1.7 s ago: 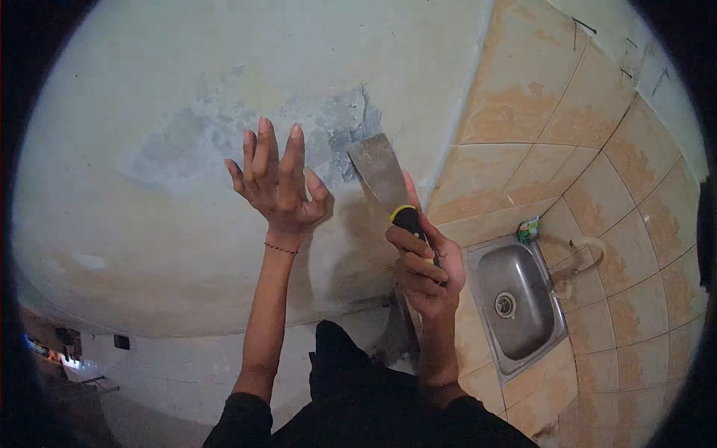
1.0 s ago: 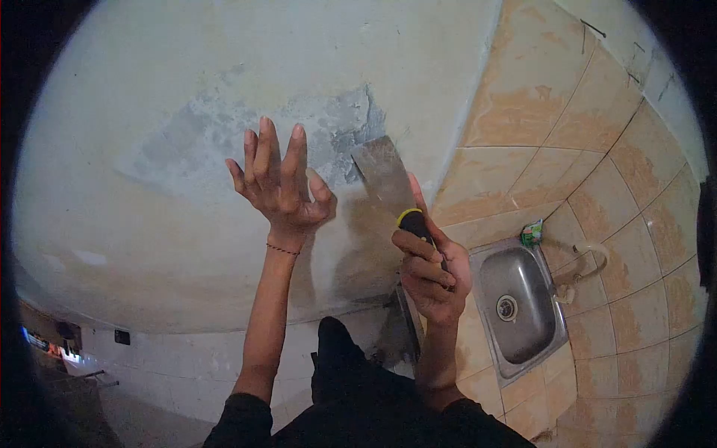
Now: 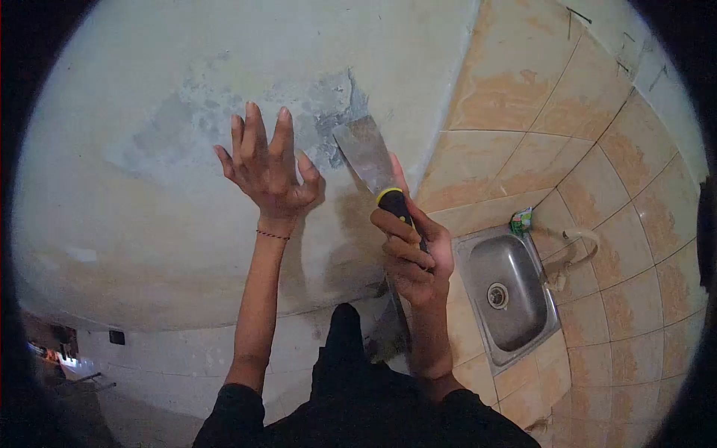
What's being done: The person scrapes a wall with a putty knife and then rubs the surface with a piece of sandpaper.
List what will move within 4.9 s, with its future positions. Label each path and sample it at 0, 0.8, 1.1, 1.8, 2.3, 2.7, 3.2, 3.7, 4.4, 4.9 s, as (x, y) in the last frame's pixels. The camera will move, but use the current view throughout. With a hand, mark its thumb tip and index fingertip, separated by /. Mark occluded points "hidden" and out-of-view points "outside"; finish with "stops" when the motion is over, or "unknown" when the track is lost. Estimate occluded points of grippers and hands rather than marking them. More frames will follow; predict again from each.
putty knife with black and yellow handle: (382, 183) (380, 178) (377, 183) (395, 208) (384, 199) (380, 189) (383, 183) stops
right hand: (412, 201)/(390, 167) (413, 199)/(388, 159) (414, 201)/(386, 164) (392, 236)/(394, 198) (414, 222)/(392, 193) (411, 215)/(391, 182) (415, 209)/(394, 177) stops

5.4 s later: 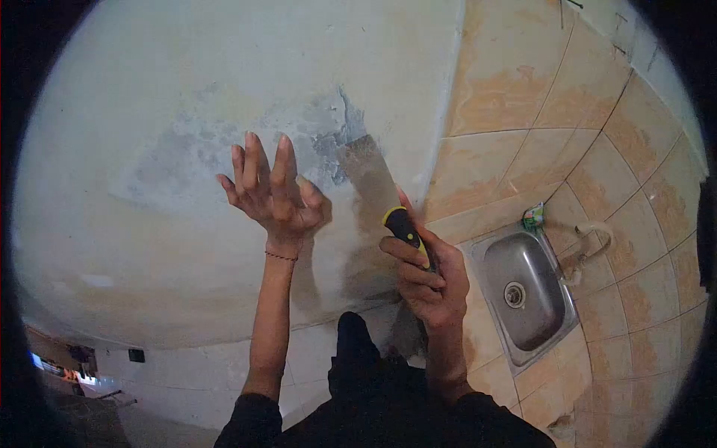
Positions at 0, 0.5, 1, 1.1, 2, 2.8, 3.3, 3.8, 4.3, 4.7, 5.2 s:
putty knife with black and yellow handle: (389, 202) (389, 201) (388, 204) (387, 200) (388, 201) (386, 205) (396, 222) (401, 204) (386, 240) (380, 207) (381, 204)
right hand: (422, 221)/(399, 190) (420, 221)/(398, 190) (422, 224)/(397, 193) (421, 221)/(397, 191) (424, 222)/(396, 191) (423, 223)/(394, 191) (426, 245)/(408, 212) (396, 230)/(393, 198) (389, 271)/(389, 233) (413, 222)/(382, 186) (411, 220)/(385, 189)

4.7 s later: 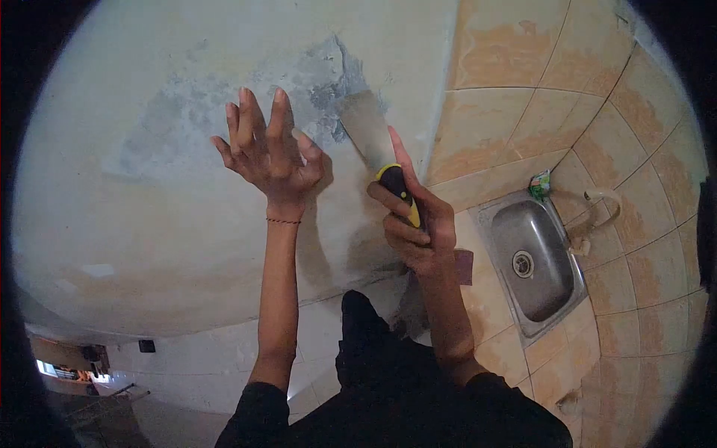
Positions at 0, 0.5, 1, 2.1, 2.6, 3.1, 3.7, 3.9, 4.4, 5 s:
putty knife with black and yellow handle: (384, 160) (385, 157) (386, 155) (393, 151) (391, 152) (390, 152) (387, 149) (386, 149) (384, 150) (386, 140)
right hand: (420, 174)/(386, 138) (418, 173)/(389, 142) (422, 169)/(391, 139) (430, 165)/(397, 135) (429, 164)/(397, 136) (425, 163)/(391, 132) (421, 165)/(405, 157) (418, 166)/(403, 161) (414, 169)/(404, 176) (417, 158)/(401, 164)

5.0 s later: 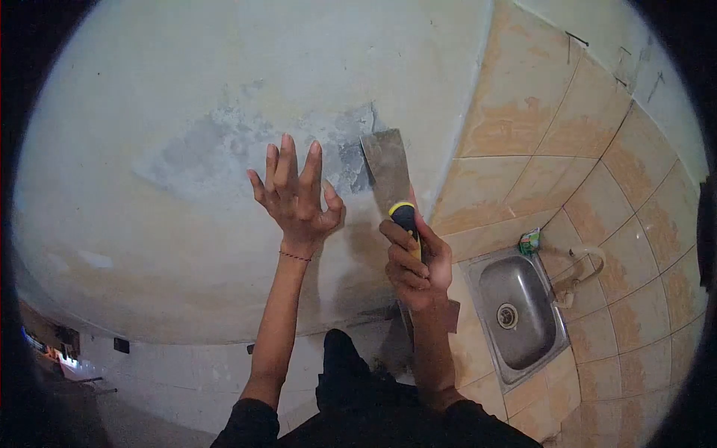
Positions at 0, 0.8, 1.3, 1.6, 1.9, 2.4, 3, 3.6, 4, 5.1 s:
putty knife with black and yellow handle: (399, 198) (417, 211) (416, 209) (417, 209) (418, 207) (416, 210) (417, 206) (416, 208) (411, 213) (407, 211)
right hand: (422, 217)/(409, 221) (413, 232)/(415, 200) (412, 229)/(413, 197) (414, 228)/(416, 195) (411, 225)/(413, 192) (411, 230)/(414, 194) (410, 226)/(414, 191) (409, 230)/(413, 195) (406, 231)/(409, 198) (402, 230)/(408, 195)

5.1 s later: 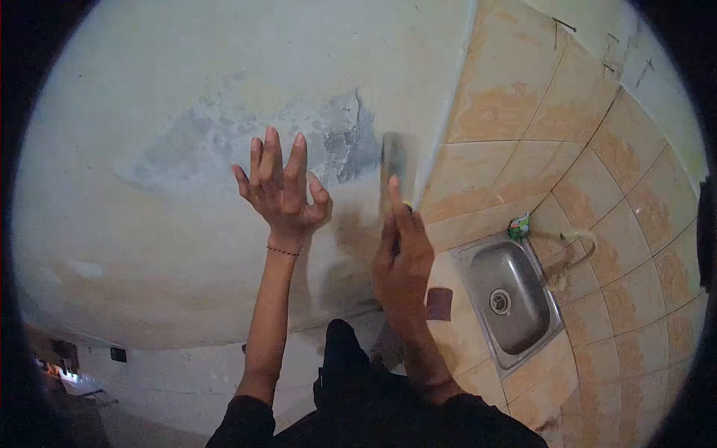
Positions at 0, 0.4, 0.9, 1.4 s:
putty knife with black and yellow handle: (397, 198) (389, 216) (381, 221) (386, 200)
right hand: (393, 218)/(397, 183) (384, 235)/(390, 201) (411, 234)/(388, 199) (412, 214)/(393, 182)

